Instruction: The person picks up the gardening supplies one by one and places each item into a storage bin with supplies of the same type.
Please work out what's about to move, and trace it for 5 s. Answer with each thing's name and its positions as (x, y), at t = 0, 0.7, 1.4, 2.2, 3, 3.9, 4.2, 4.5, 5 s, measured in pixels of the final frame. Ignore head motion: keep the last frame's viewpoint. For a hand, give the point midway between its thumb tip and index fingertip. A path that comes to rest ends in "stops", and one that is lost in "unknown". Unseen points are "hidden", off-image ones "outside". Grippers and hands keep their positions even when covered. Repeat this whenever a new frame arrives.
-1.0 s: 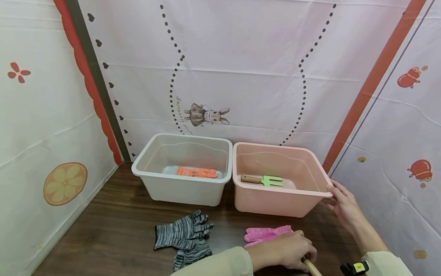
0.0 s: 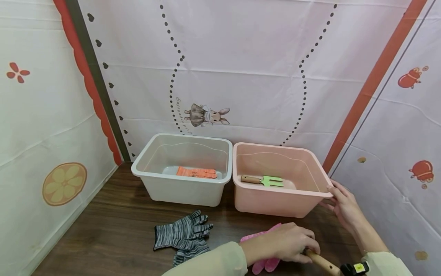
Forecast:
green trowel with wooden handle: (309, 254) (310, 242) (309, 225) (303, 219) (292, 215) (284, 207) (284, 204) (284, 199) (285, 195)
left hand: (312, 262) (317, 248) (322, 231) (315, 223) (304, 220) (296, 210) (296, 207) (297, 203) (297, 198)

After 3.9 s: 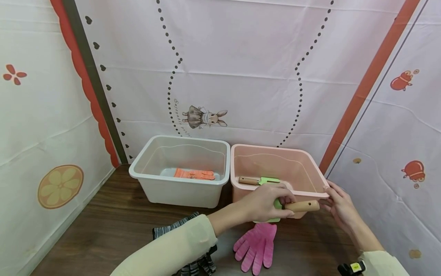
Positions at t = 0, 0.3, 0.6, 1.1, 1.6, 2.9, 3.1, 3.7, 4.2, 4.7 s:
green trowel with wooden handle: (281, 207) (281, 204) (281, 200) (282, 196) (285, 189) (280, 177) (280, 175) (278, 172) (273, 173) (271, 175)
left hand: (293, 210) (294, 207) (294, 203) (294, 198) (296, 192) (290, 178) (288, 177) (287, 174) (281, 176) (278, 178)

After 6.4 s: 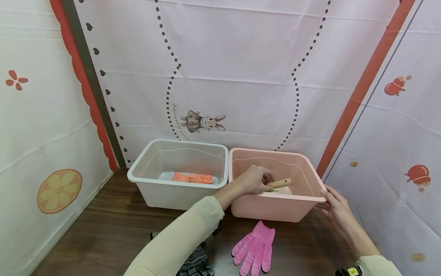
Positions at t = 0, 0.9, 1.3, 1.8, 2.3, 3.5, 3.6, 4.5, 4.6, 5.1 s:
left hand: (271, 187) (271, 187) (271, 187) (271, 186) (271, 185) (278, 183) (277, 183) (246, 174) (244, 174) (235, 176)
right hand: (318, 186) (317, 186) (318, 186) (318, 186) (317, 186) (318, 188) (320, 189) (322, 186) (322, 185) (305, 182)

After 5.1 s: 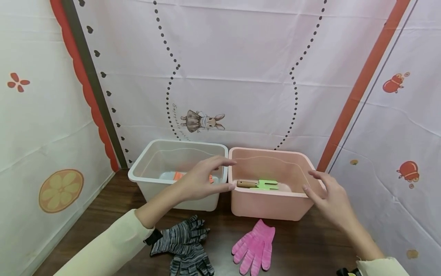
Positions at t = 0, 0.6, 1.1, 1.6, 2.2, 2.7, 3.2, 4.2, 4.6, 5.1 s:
left hand: (233, 175) (215, 183) (188, 169) (160, 157) (139, 153) (129, 150) (128, 157) (134, 163) stops
right hand: (304, 180) (273, 191) (254, 201) (230, 209) (205, 211) (190, 210) (184, 212) (177, 229) (177, 233) (176, 235)

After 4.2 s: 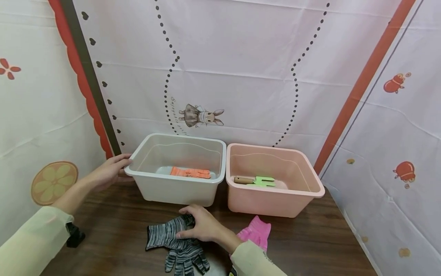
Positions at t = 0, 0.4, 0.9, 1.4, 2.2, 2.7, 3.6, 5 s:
gray and black knit glove: (173, 232) (173, 232) (173, 233) (173, 233) (175, 232) (178, 225) (180, 225) (185, 217)
right hand: (174, 224) (174, 229) (173, 230) (176, 228) (181, 225) (182, 218) (182, 218) (188, 210)

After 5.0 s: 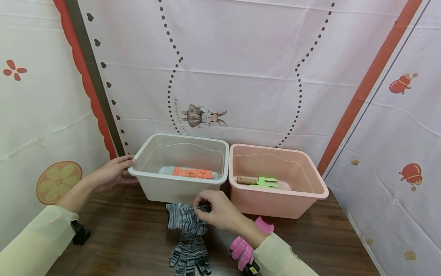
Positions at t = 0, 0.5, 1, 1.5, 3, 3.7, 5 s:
gray and black knit glove: (188, 218) (188, 217) (189, 213) (188, 209) (193, 183) (197, 170) (199, 160)
right hand: (191, 210) (191, 210) (192, 206) (193, 201) (200, 176) (204, 164) (204, 155)

